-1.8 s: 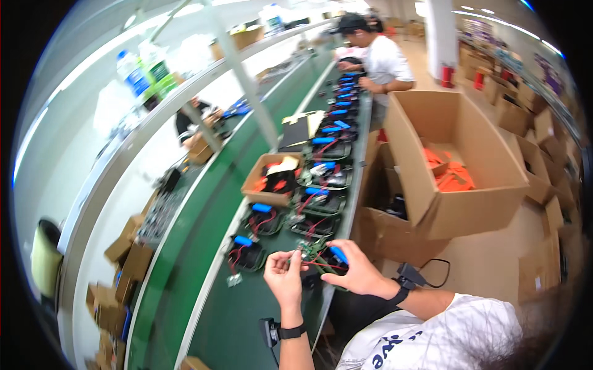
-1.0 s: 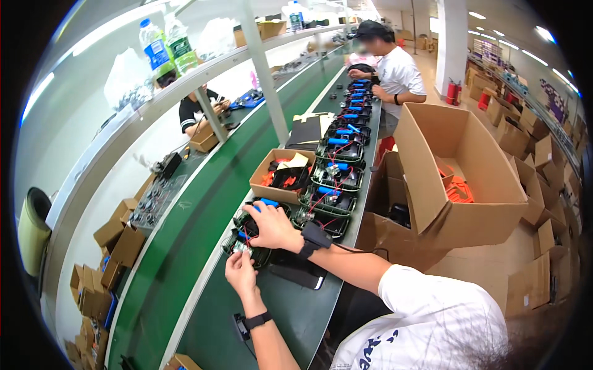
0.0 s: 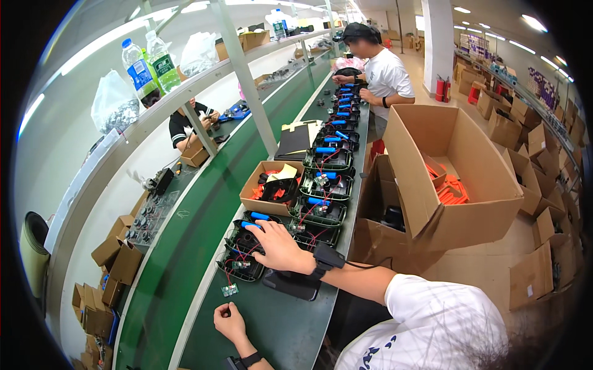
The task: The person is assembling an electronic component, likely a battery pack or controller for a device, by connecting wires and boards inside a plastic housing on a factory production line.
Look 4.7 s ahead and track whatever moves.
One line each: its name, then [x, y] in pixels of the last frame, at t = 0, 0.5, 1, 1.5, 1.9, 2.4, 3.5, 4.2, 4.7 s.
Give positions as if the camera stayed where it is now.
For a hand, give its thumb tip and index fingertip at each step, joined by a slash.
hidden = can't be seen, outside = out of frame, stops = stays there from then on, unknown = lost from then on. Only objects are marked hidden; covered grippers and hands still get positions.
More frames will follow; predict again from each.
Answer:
left hand: [231, 305]/[228, 308] [237, 305]/[232, 308] [242, 310]/[233, 310] [239, 311]/[234, 311] [239, 311]/[234, 311] [244, 311]/[236, 311] [242, 303]/[236, 304] outside outside
right hand: [257, 254]/[249, 226] [236, 290]/[229, 281] [244, 320]/[238, 316] [245, 323]/[241, 319] [248, 325]/[244, 320] [248, 323]/[244, 320] [234, 326]/[232, 322] [243, 324]/[242, 321] [238, 332]/[238, 326]

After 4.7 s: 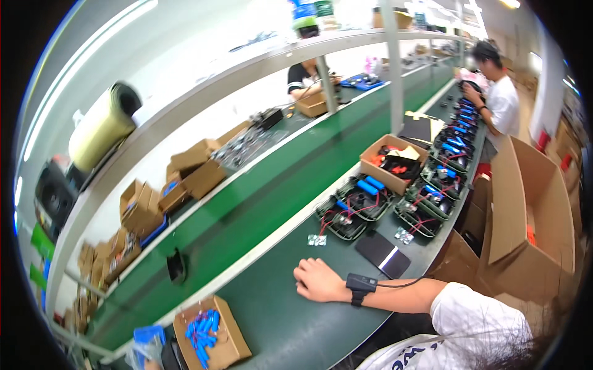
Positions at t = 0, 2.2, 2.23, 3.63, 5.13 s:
dark green plastic housing shell: [176, 266] [176, 266] [176, 266] [176, 266] [244, 280]
blue cylindrical battery with red lead: hidden [207, 317] [201, 322] [293, 263] [290, 251]
left hand: [140, 349]/[142, 352] [212, 323]/[203, 322] [205, 325]/[196, 323] [250, 252]/[240, 247] [256, 297]/[250, 296]
right hand: [299, 284]/[302, 279] [308, 277]/[310, 271] [304, 281]/[306, 275] [295, 265]/[292, 262] [290, 265]/[286, 254]

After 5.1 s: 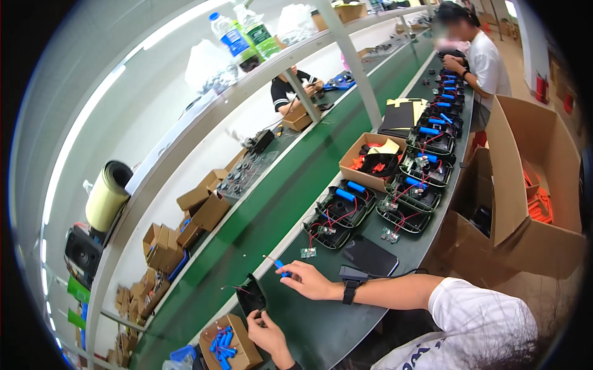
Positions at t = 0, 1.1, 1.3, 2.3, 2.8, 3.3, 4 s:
dark green plastic housing shell: [251, 298] [275, 306] [276, 304] [279, 299] [282, 299] [284, 298] [288, 297]
blue cylindrical battery with red lead: [282, 268] [277, 283] [284, 288] [284, 288] [285, 288] [282, 287] [288, 285]
left hand: [262, 312]/[257, 311] [288, 306]/[289, 312] [293, 307]/[292, 315] stops
right hand: [283, 280]/[278, 271] [301, 285]/[291, 280] [310, 291]/[302, 288] [308, 286]/[301, 286] [313, 287]/[304, 289] stops

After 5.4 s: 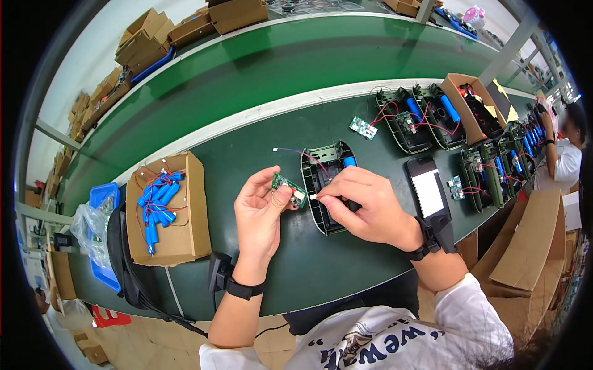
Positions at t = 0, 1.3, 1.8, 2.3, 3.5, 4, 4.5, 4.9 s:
small green circuit board: [289, 190] [316, 188] [318, 187] [315, 199] [315, 210] [296, 182] stops
left hand: [287, 188]/[279, 169] [311, 209]/[302, 189] [305, 202]/[305, 183] [306, 204]/[308, 190] [310, 210]/[312, 197] [280, 189]/[280, 180] [290, 195]/[293, 185] [292, 195]/[292, 185]
right hand: [325, 203]/[324, 196] [329, 204]/[332, 203] [327, 203]/[337, 201] [328, 209]/[323, 200] [331, 211]/[327, 207] [340, 171]/[330, 164] [326, 180]/[314, 169] [324, 177]/[318, 167]

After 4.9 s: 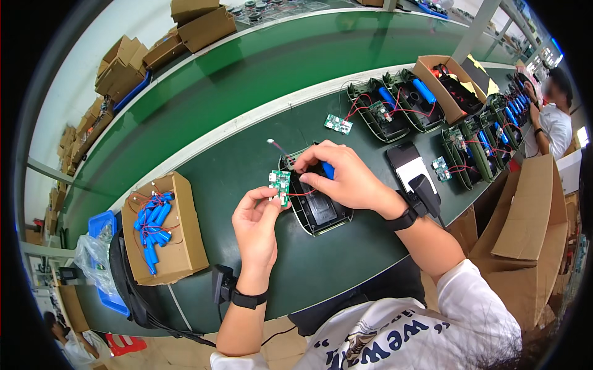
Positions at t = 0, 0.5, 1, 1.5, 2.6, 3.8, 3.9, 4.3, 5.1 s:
small green circuit board: [279, 186] [272, 182] [282, 178] [288, 181] [298, 189] [297, 198] [297, 199] [296, 201] [291, 187]
left hand: [277, 198]/[275, 189] [274, 198]/[269, 192] [284, 197]/[279, 188] [290, 199]/[283, 191] [291, 201]/[288, 184] [291, 200]/[291, 188] [291, 200]/[291, 186] [292, 201]/[292, 189] [280, 196]/[286, 185]
right hand: [306, 177]/[298, 168] [310, 167]/[303, 162] [309, 189]/[307, 184] [312, 193]/[314, 187] [312, 201]/[304, 193] [309, 203]/[305, 195] [309, 203]/[305, 196] [308, 205]/[305, 198] [311, 161]/[302, 145]

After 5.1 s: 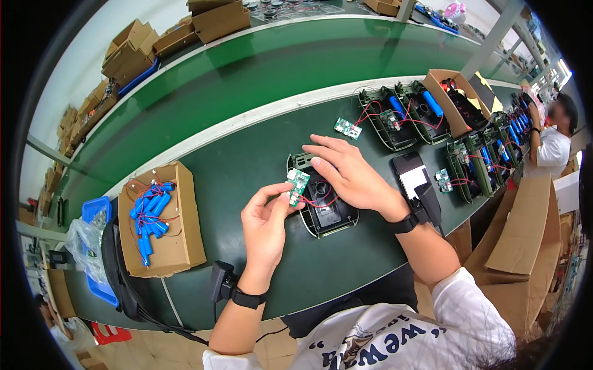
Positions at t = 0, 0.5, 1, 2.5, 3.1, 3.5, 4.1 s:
small green circuit board: [296, 186] [291, 190] [291, 192] [300, 196] [301, 197] [300, 201] [267, 188]
left hand: [285, 194]/[292, 184] [293, 193]/[286, 200] [286, 192]/[283, 182] [297, 200]/[291, 187] [293, 196]/[295, 186] [295, 197]/[297, 190] [262, 183]/[259, 176]
right hand: [318, 161]/[310, 145] [337, 151]/[336, 140] [320, 186]/[322, 182] [314, 206]/[321, 200] [317, 202]/[310, 193] [316, 204]/[307, 193] [304, 221]/[318, 151]

